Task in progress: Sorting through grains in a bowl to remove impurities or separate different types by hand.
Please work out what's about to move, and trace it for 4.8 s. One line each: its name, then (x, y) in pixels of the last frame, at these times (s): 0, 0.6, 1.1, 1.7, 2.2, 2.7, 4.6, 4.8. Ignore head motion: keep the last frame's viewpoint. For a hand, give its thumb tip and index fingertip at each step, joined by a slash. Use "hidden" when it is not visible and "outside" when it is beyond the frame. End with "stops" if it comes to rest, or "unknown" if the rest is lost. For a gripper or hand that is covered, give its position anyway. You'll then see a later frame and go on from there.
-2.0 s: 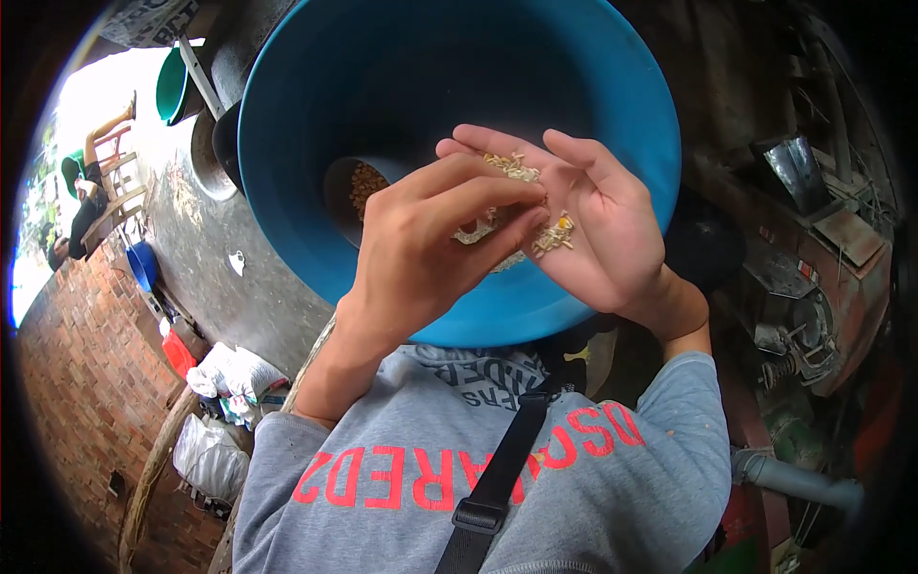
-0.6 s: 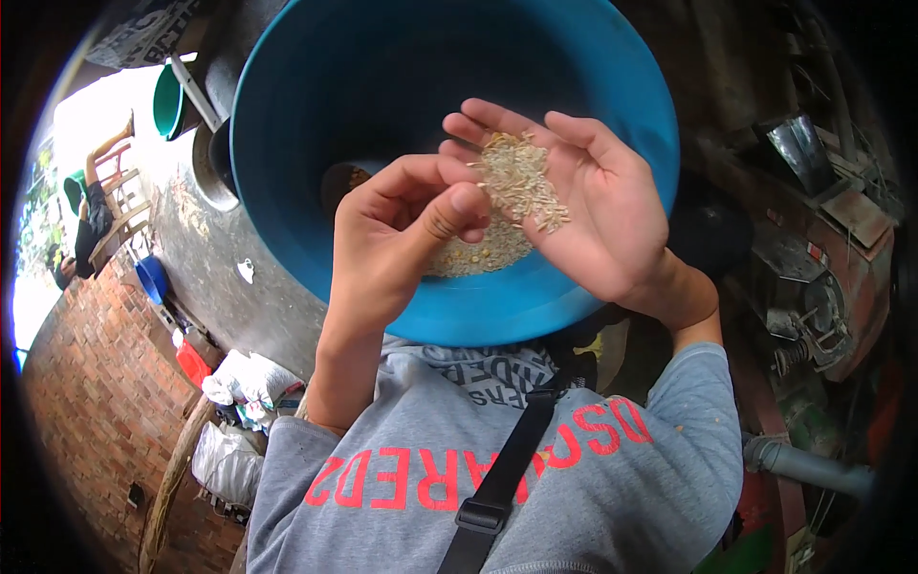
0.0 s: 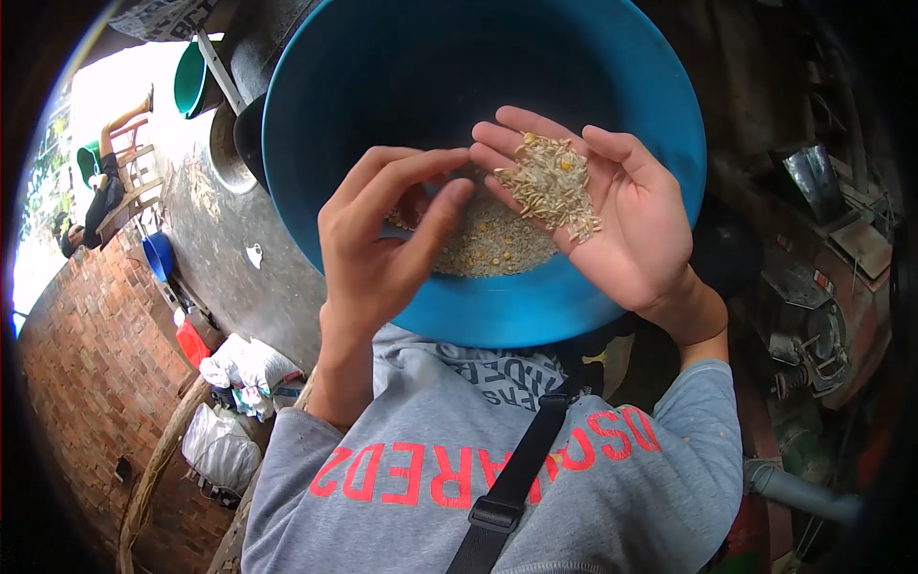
handful of mixed grains: (552, 184) (552, 186) (548, 203) (538, 203) (542, 192) (550, 194) hidden hidden
handful of mixed grains: hidden hidden hidden hidden hidden hidden (530, 220) (557, 205)
left hand: (454, 188)/(453, 157) (399, 190)/(413, 176) (495, 175)/(519, 143) (481, 168)/(475, 151) (486, 206)/(486, 168) (502, 206)/(503, 170) (547, 225)/(557, 222) (554, 210)/(578, 196)
right hand: (592, 127)/(507, 116) (580, 137)/(504, 113) (578, 146)/(498, 132) (574, 146)/(488, 141) (590, 130)/(499, 129) (584, 136)/(499, 128) (634, 186)/(591, 146) (605, 168)/(559, 146)

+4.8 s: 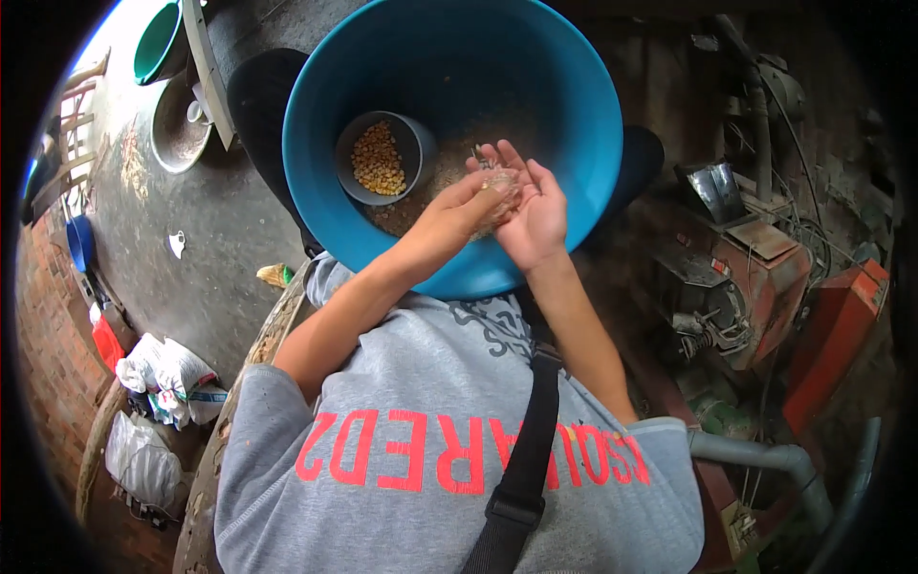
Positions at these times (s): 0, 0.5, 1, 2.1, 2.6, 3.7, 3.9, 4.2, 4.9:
left hand: (500, 186)/(514, 181) (474, 185)/(488, 158) (488, 180)/(494, 161) (485, 201)/(487, 183) (473, 192)/(482, 174) (479, 189)/(476, 175) (420, 159)/(423, 148) (399, 155)/(397, 139) (479, 206)/(478, 189)
right hand: (536, 162)/(502, 143) (526, 160)/(495, 136) (519, 166)/(479, 147) (513, 160)/(471, 143) (505, 162)/(462, 147) (520, 151)/(475, 133) stops

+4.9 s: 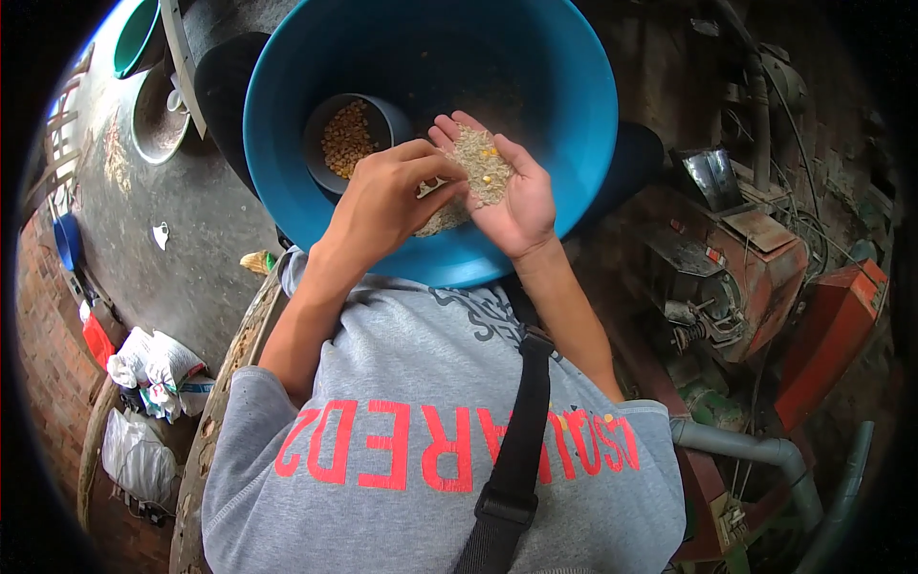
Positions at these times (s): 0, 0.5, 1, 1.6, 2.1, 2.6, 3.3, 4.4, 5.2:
handful of mixed grains: (482, 166) (473, 173) (474, 175) (460, 190) (471, 182) (464, 173) (469, 175) (468, 175) (463, 170)
left hand: (460, 192)/(459, 173) (444, 169)/(453, 149) (451, 180)/(459, 161) (438, 165)/(447, 139) (447, 163)/(459, 145) (427, 172)/(438, 148) (454, 173)/(455, 153) (443, 168)/(454, 154) (427, 141)/(437, 109)
right hand: (502, 134)/(456, 114) (494, 139)/(448, 125) (489, 139)/(438, 126) (467, 148)/(436, 136) (485, 141)/(437, 134) (492, 136)/(443, 127) (494, 135)/(437, 127) (490, 137)/(441, 127) (479, 144)/(453, 124)

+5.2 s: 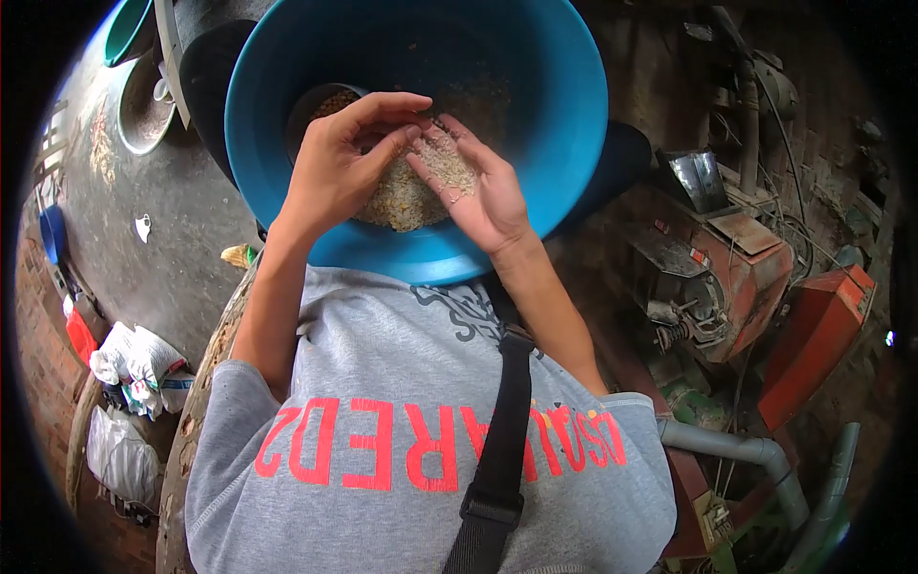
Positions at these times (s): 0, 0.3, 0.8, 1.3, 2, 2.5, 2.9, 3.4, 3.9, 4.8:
small gray cup of corn kernels: (327, 118) (327, 118) (327, 118) (326, 124) (352, 66) (366, 67) (341, 112) stops
handful of mixed grains: hidden hidden hidden hidden hidden hidden hidden (462, 146) (449, 181) (441, 175)
left hand: (411, 133)/(423, 101) (419, 135)/(429, 107) (352, 118)/(357, 88) (348, 173)/(362, 59) (374, 121)/(375, 9) (384, 121)/(389, 12) (361, 159)/(370, 57) (381, 145)/(398, 90) (415, 181)/(430, 154) (406, 172)/(428, 158)
right hand: (465, 137)/(439, 116) (485, 129)/(444, 113) (497, 139)/(483, 112) (485, 103)/(467, 82) (358, 145)/(363, 136) (373, 156)/(380, 152) (447, 132)/(443, 162) (491, 125)/(459, 102) (476, 154)/(434, 131) (468, 146)/(424, 125)

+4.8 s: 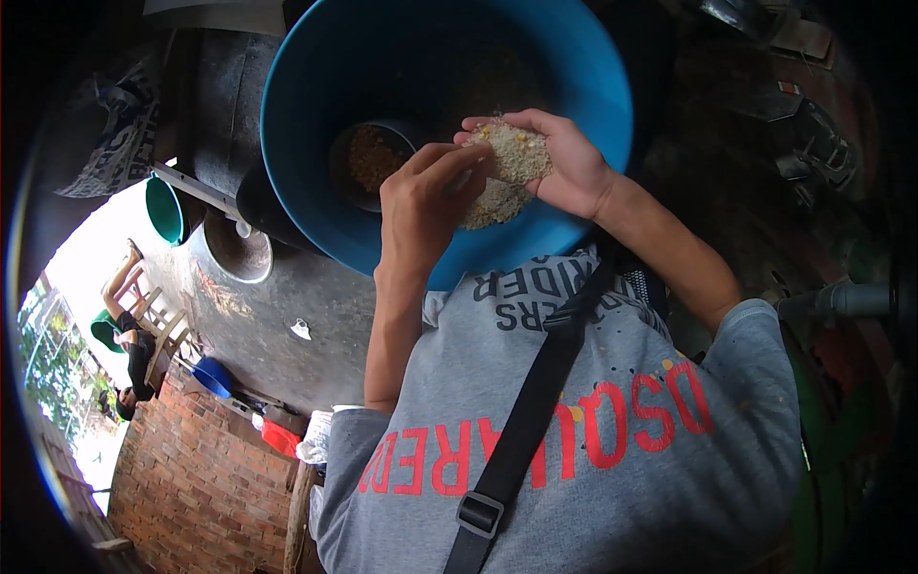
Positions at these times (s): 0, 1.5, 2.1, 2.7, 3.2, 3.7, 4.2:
handful of mixed grains: (512, 154) (515, 119) (507, 86) (517, 90) (503, 93) (514, 90) (513, 92)
left hand: (480, 171)/(488, 149) (448, 160)/(455, 133) (467, 147)/(471, 124) (366, 137)/(360, 115) (466, 134)/(473, 122) (491, 145)/(498, 136) (486, 140)/(486, 131)
right hand: (515, 115)/(466, 123) (530, 99)/(480, 91) (530, 63)/(484, 55) (531, 70)/(491, 60) (519, 72)/(474, 65) (524, 71)/(481, 57) (522, 68)/(480, 58)

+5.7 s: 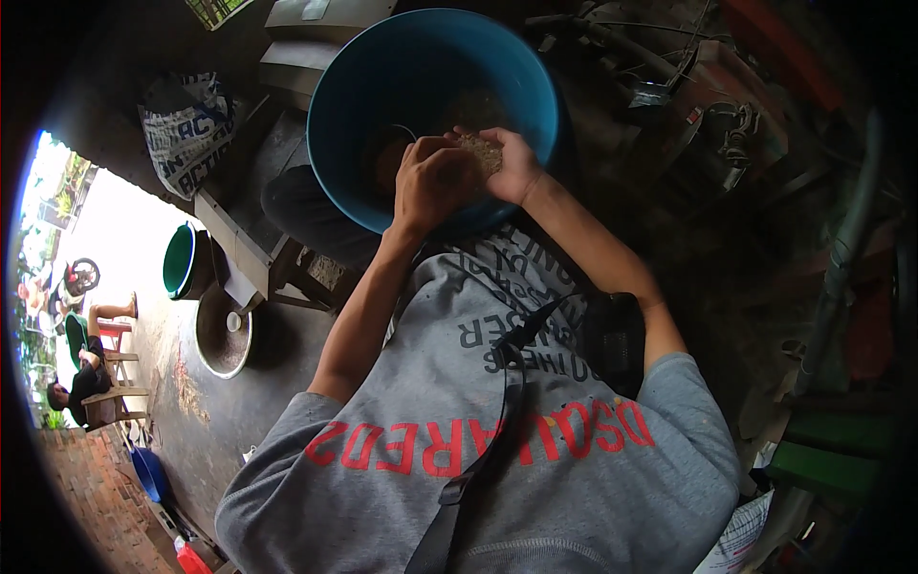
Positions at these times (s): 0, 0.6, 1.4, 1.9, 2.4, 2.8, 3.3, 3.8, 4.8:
handful of mixed grains: (483, 155) (489, 159) (470, 162) (468, 171) (489, 164) (489, 163) (487, 161) (475, 164) (474, 167)
left hand: (461, 173)/(463, 156) (458, 168)/(450, 151) (433, 164)/(434, 146) (444, 168)/(448, 150) (459, 162)/(458, 150) (458, 162)/(456, 151) (454, 164)/(452, 149) (413, 159)/(408, 141) (445, 162)/(444, 149)
right hand: (482, 135)/(452, 130) (497, 137)/(468, 134) (477, 141)/(453, 143) (475, 141)/(458, 145) (491, 137)/(469, 142) (490, 137)/(467, 144) (488, 138)/(467, 143) (479, 141)/(448, 144) (477, 139)/(455, 145)

